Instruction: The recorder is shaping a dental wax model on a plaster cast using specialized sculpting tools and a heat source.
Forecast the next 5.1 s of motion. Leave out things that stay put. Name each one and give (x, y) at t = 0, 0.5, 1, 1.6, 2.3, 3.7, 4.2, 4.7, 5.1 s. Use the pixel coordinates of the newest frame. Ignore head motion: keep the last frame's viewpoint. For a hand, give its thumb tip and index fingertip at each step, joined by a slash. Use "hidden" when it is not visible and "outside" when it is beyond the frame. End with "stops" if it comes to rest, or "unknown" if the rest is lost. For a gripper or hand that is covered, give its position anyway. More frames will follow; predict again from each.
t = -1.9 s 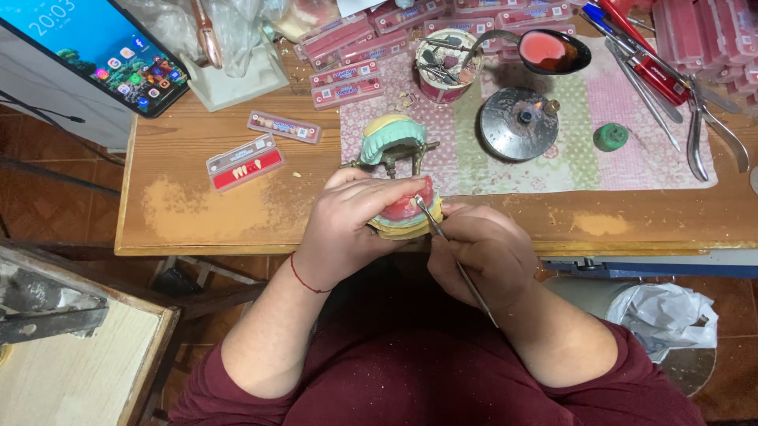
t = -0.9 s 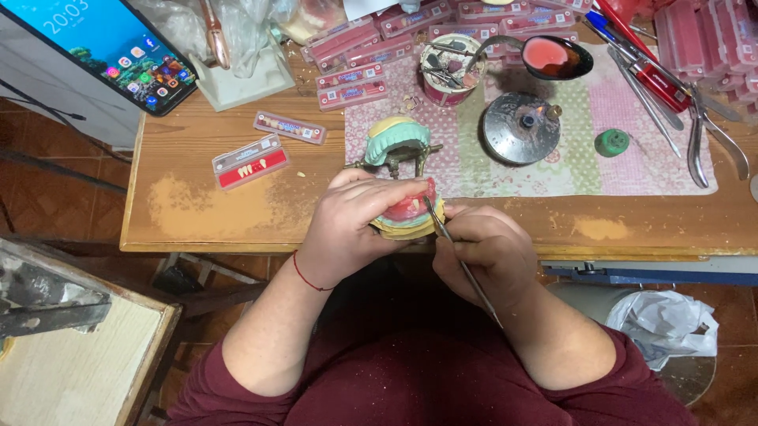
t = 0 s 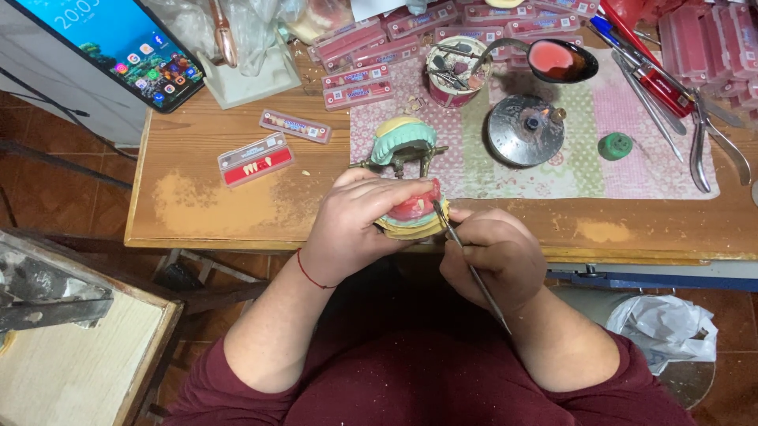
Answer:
dental articulator with plaster casts and pink wax: (410, 178) (409, 178) (408, 179) (411, 180) (409, 178) (403, 179) (399, 183) (384, 185) (385, 184)
metal wax sculpting spatula: (471, 267) (468, 272) (460, 272) (663, 92) (522, 213) (628, 167) (651, 99) (489, 232) (479, 246)
left hand: (419, 233)/(427, 187) (424, 237)/(427, 187) (426, 239)/(427, 187) (420, 234)/(429, 187) (419, 233)/(425, 187) (412, 234)/(420, 188) (412, 236)/(407, 193) (410, 240)/(389, 198) (410, 239)/(387, 199)
right hand: (444, 242)/(459, 256) (438, 246)/(459, 254) (434, 251)/(448, 258) (650, 79)/(639, 71) (525, 208)/(500, 205) (628, 148)/(601, 158) (663, 84)/(633, 90) (492, 232)/(473, 224) (477, 245)/(463, 238)

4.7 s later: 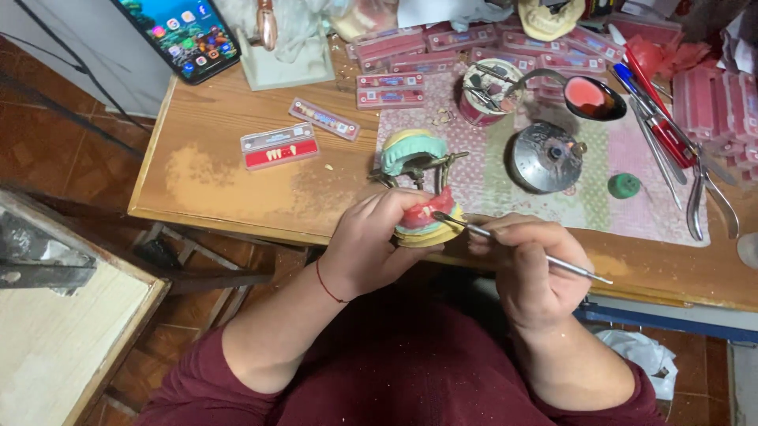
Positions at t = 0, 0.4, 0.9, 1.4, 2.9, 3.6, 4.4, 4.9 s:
dental articulator with plaster casts and pink wax: (422, 187) (424, 187) (424, 188) (424, 188) (422, 190) (434, 180) (440, 179) (440, 179)
metal wax sculpting spatula: (523, 247) (513, 260) (471, 289) (484, 294) (490, 289) (722, 170) (607, 201) (607, 201)
small artificial tooth: (328, 163) (328, 163) (328, 163) (328, 163) (328, 163) (328, 163) (328, 163) (390, 183)
left hand: (438, 245)/(427, 201) (438, 244)/(425, 202) (437, 244)/(425, 202) (438, 243)/(425, 204) (438, 246)/(425, 206) (441, 238)/(446, 196) (315, 186)/(306, 181) (371, 171)/(370, 165)
right hand: (528, 248)/(507, 238) (512, 259)/(496, 250) (457, 287)/(448, 271) (467, 281)/(465, 271) (475, 278)/(474, 270) (715, 169)/(707, 153) (622, 211)/(625, 198) (580, 242)/(576, 237)

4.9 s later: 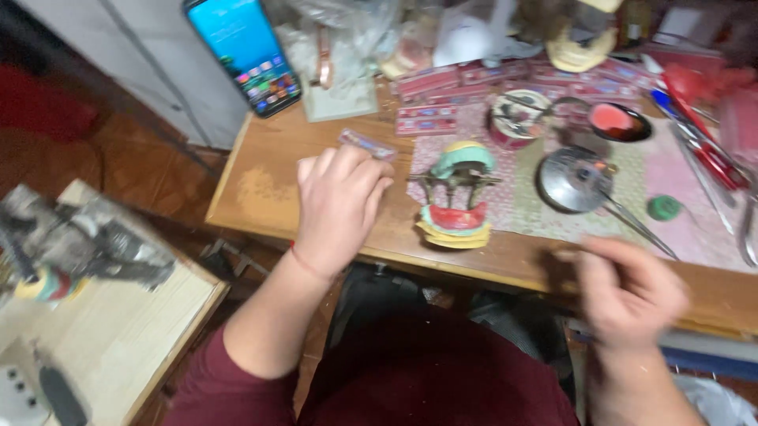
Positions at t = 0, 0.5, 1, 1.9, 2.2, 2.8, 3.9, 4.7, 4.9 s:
small artificial tooth: (415, 199) (476, 215) (473, 218) (477, 219) (474, 222) (475, 222) (472, 222) (465, 225) (465, 226)
left hand: (391, 182)/(389, 176) (479, 221)/(473, 203) (458, 254)/(439, 196) (455, 237)/(437, 201) (459, 239)/(438, 201) (455, 234)/(439, 205) stops
right hand: (593, 254)/(589, 249) (498, 214)/(486, 210) (479, 218)/(480, 212) (483, 209)/(481, 198) (476, 217)/(476, 211) (475, 216)/(478, 210) (478, 210)/(471, 215) (472, 221)/(481, 222) (474, 223)/(485, 225)

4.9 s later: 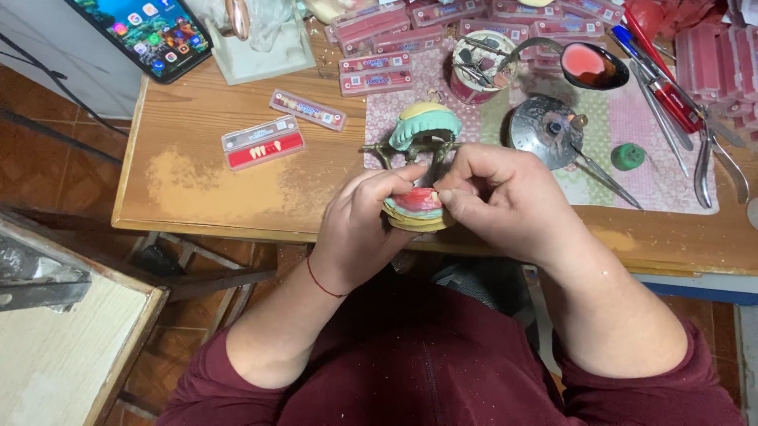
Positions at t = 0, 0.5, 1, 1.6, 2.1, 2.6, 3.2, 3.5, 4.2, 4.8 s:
left hand: (428, 217)/(403, 184) (428, 216)/(401, 184) (422, 217)/(413, 183) (420, 208)/(438, 192) (415, 211)/(436, 193) (419, 207)/(436, 191) (430, 209)/(434, 191) (413, 212)/(437, 193) (415, 213)/(434, 193) (419, 209)/(428, 194)
right hand: (449, 198)/(462, 199) (443, 199)/(465, 206) (457, 193)/(444, 191) (449, 199)/(445, 198) (448, 196)/(447, 198) (446, 195)/(448, 194) (452, 199)/(445, 196) (449, 195)/(445, 197) (443, 195)/(448, 204) (444, 194)/(450, 201)

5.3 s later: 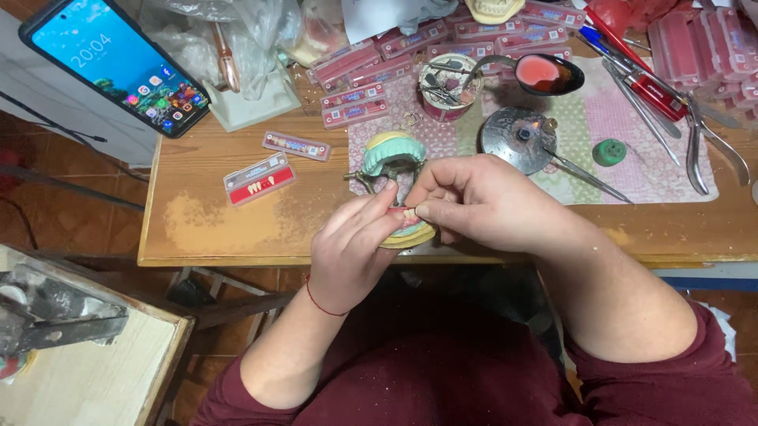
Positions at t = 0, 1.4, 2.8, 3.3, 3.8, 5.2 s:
metal wax sculpting spatula: (579, 170) (579, 170) (575, 185) (657, 181) (607, 161) (649, 119)
small artificial tooth: (412, 213) (406, 216) hidden (426, 211) (425, 203) (424, 202)
left hand: (399, 233)/(400, 211) (395, 239)/(399, 215) (398, 265)/(419, 183) (416, 239)/(446, 181) (441, 227)/(428, 162) (447, 224)/(426, 156)
right hand: (418, 207)/(415, 214) (411, 222)/(420, 220) (607, 214)/(607, 202) (633, 197)/(645, 155) (608, 155)/(588, 143) (660, 114)/(640, 112)

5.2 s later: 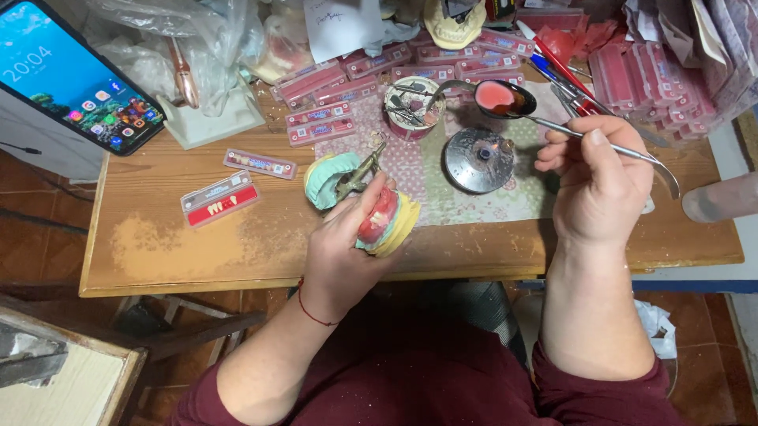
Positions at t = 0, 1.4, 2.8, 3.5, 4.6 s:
metal wax sculpting spatula: (586, 137) (461, 252) (454, 265) (457, 273) (570, 137)
right hand: (595, 133)/(578, 131) (454, 238)/(449, 239) (456, 260)/(444, 254) (456, 258)/(443, 253) (582, 124)/(562, 123)

